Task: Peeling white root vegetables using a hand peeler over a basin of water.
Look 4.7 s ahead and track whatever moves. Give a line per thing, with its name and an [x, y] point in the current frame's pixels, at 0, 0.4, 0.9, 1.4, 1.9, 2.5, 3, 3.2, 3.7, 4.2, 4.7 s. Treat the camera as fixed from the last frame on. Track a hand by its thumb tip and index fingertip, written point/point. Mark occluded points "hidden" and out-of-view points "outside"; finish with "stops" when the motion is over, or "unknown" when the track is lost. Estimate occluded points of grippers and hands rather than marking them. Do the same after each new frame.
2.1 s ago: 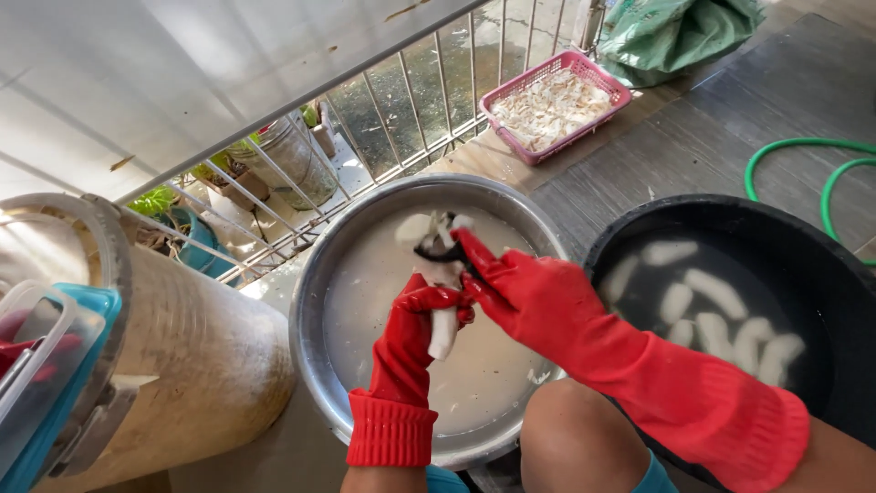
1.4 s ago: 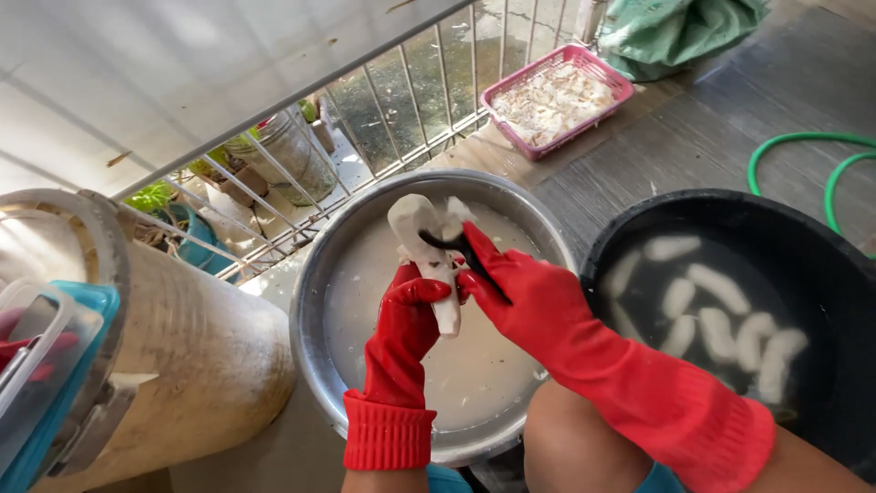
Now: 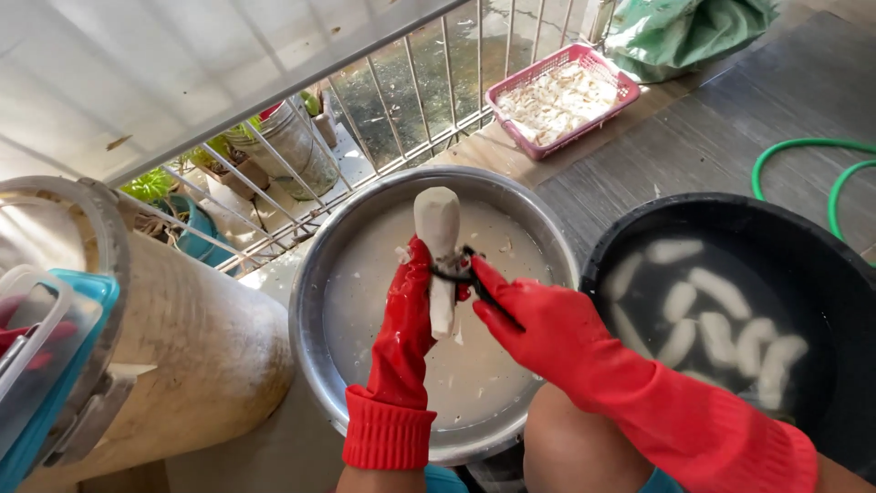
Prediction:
curved white root vegetable: [441, 257] [434, 270] [463, 304] [484, 273] [489, 286] [401, 360] [435, 380] [429, 331] [423, 243] [430, 236] [407, 236]
black hand peeler: [474, 282] [503, 247] [504, 289] [514, 291] [476, 236] [517, 306] [518, 306] [498, 282] [478, 248] [459, 242] [461, 293]
left hand: [406, 231]/[458, 252] [404, 233]/[469, 265] [490, 299]/[480, 270] [465, 264]/[430, 225] [479, 291]/[474, 288] [415, 383]/[392, 357] [443, 394]/[437, 385] [446, 359]/[437, 334] [459, 300]/[429, 250] [451, 291]/[418, 247] [447, 279]/[421, 237]
right hand: [477, 303]/[476, 272] [503, 279]/[494, 236] [511, 315]/[512, 306] [517, 279]/[502, 279] [486, 249]/[484, 240] [525, 315]/[525, 306] [527, 314]/[523, 308] [508, 293]/[506, 283] [480, 278]/[475, 243] [463, 276]/[459, 235] [470, 318]/[462, 269]

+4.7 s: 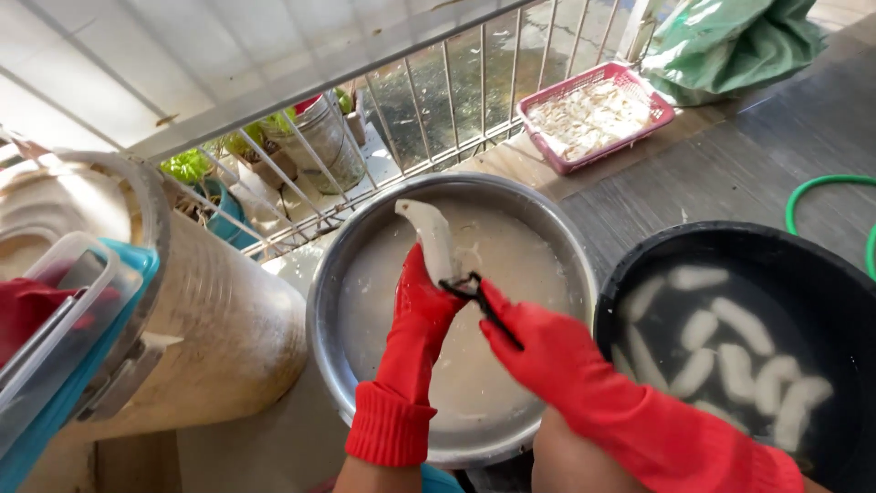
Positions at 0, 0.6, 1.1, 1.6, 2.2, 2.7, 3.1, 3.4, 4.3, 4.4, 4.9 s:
curved white root vegetable: [434, 241] [422, 248] [444, 254] [468, 260] [477, 258] [482, 249] [466, 239] [456, 234] [453, 243] [448, 242] [446, 242]
black hand peeler: [480, 301] [474, 315] [502, 256] [513, 242] [506, 263] [507, 260] [491, 262] [488, 259] [494, 231] [479, 274] [475, 293]
left hand: [469, 286]/[447, 243] [470, 287]/[433, 248] [480, 323]/[460, 258] [462, 321]/[453, 261] [449, 308]/[460, 260] [458, 299]/[462, 259] [466, 287]/[454, 254] [471, 281]/[448, 252] [488, 288]/[460, 249] [487, 293]/[465, 253] [473, 291]/[450, 256]
right hand: [488, 326]/[484, 278] [480, 331]/[477, 291] [501, 284]/[499, 246] [515, 267]/[514, 232] [511, 286]/[513, 253] [507, 291]/[513, 251] [493, 295]/[500, 251] [489, 292]/[497, 253] [498, 258]/[503, 225] [484, 293]/[486, 255] [485, 322]/[480, 280]

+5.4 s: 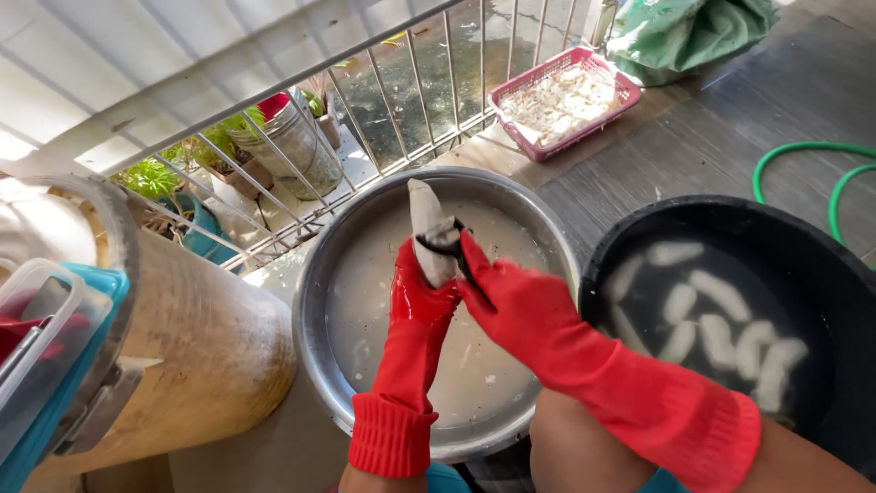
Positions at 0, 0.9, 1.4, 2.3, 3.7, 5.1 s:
curved white root vegetable: [430, 231] [420, 237] [419, 241] [425, 249] [437, 262] [442, 265]
black hand peeler: [457, 256] [493, 244] [497, 211] [464, 279] [494, 235] [476, 278]
left hand: [459, 278]/[423, 241] [441, 298]/[425, 251] [447, 303]/[444, 256] [456, 289]/[458, 274] [441, 262]/[444, 270] [434, 260]/[450, 259]
right hand: [465, 293]/[461, 249] [493, 264]/[502, 249] [496, 231]/[499, 224] [477, 302]/[468, 269] [504, 259]/[509, 227] [481, 293]/[479, 269]

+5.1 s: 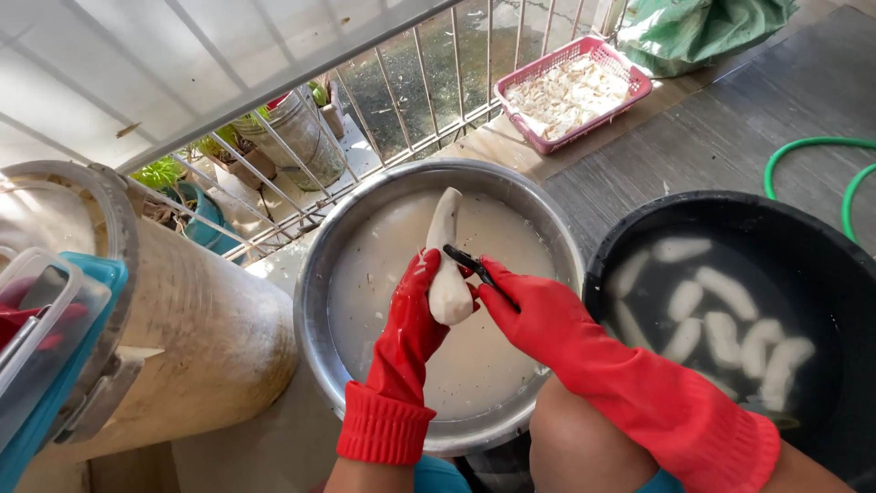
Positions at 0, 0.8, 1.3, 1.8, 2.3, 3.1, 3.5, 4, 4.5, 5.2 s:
curved white root vegetable: [443, 256] [454, 246] [446, 249] [455, 272] [457, 270] [443, 256] [437, 257] [416, 246] [380, 255] [373, 263]
black hand peeler: [478, 270] [477, 232] [491, 240] [482, 262] [486, 241] [473, 252] [466, 253] [458, 292] [445, 291] [453, 285]
left hand: [435, 251]/[452, 250] [453, 243]/[437, 229] [436, 243]/[434, 225] [438, 258]/[476, 273] [444, 260]/[467, 257] [423, 253]/[420, 232] [422, 253]/[417, 228] [399, 232]/[393, 210] [381, 258]/[372, 266] [352, 247]/[343, 263]
right hand: [483, 285]/[481, 260] [483, 267]/[486, 230] [492, 274]/[486, 243] [490, 286]/[485, 253] [499, 273]/[488, 230] [483, 282]/[474, 246] [477, 280]/[469, 245] [474, 325]/[464, 274] [457, 324]/[450, 282] [456, 311]/[453, 271]

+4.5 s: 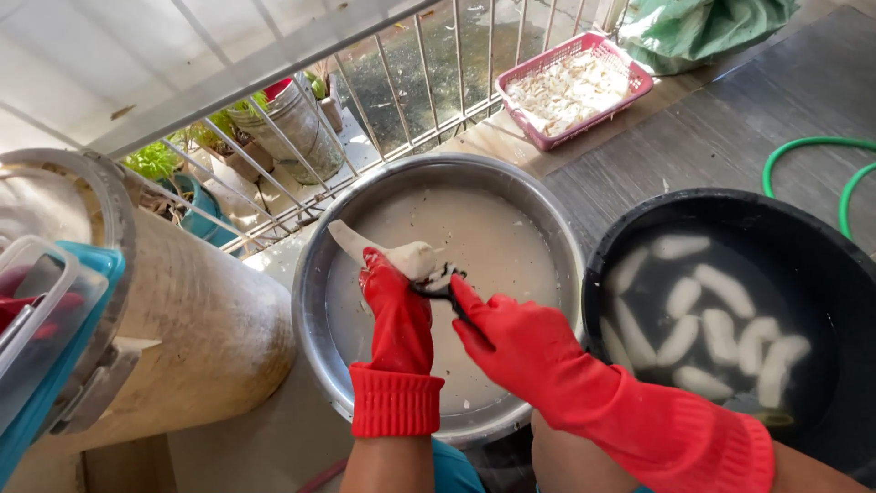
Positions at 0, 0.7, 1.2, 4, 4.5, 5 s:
curved white root vegetable: [383, 255] [376, 262] [418, 252] [417, 246] [422, 244] [429, 243]
black hand peeler: [449, 292] [457, 285] [474, 245] [474, 281] [482, 280] [486, 265]
left hand: [384, 258]/[375, 266] [356, 246]/[345, 262] [414, 232]/[418, 242] [437, 241]/[420, 235] [442, 241]/[426, 232] [431, 232]/[441, 227]
right hand: [461, 324]/[455, 282] [460, 311]/[457, 272] [479, 276]/[487, 235] unknown

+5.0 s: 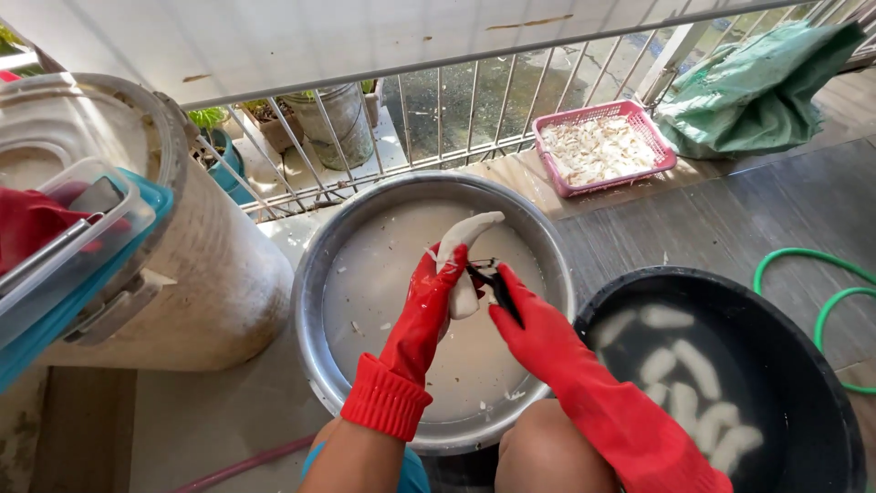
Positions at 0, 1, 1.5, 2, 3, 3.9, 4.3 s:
curved white root vegetable: [453, 253] [405, 365] [417, 340] [434, 289] [434, 260] [462, 291] [467, 281]
black hand peeler: [495, 286] [501, 376] [496, 340] [486, 279] [496, 295] [493, 290] [499, 297]
left hand: [460, 245]/[465, 241] [403, 378]/[412, 359] [418, 330]/[424, 329] [442, 279]/[441, 277] [422, 257]/[439, 258] [456, 277]/[475, 305] [460, 266]/[479, 300]
right hand: [495, 309]/[504, 263] [506, 384]/[500, 358] [495, 349]/[499, 337] [492, 297]/[493, 280] [497, 320]/[501, 290] [492, 314]/[498, 277] [496, 321]/[498, 287]

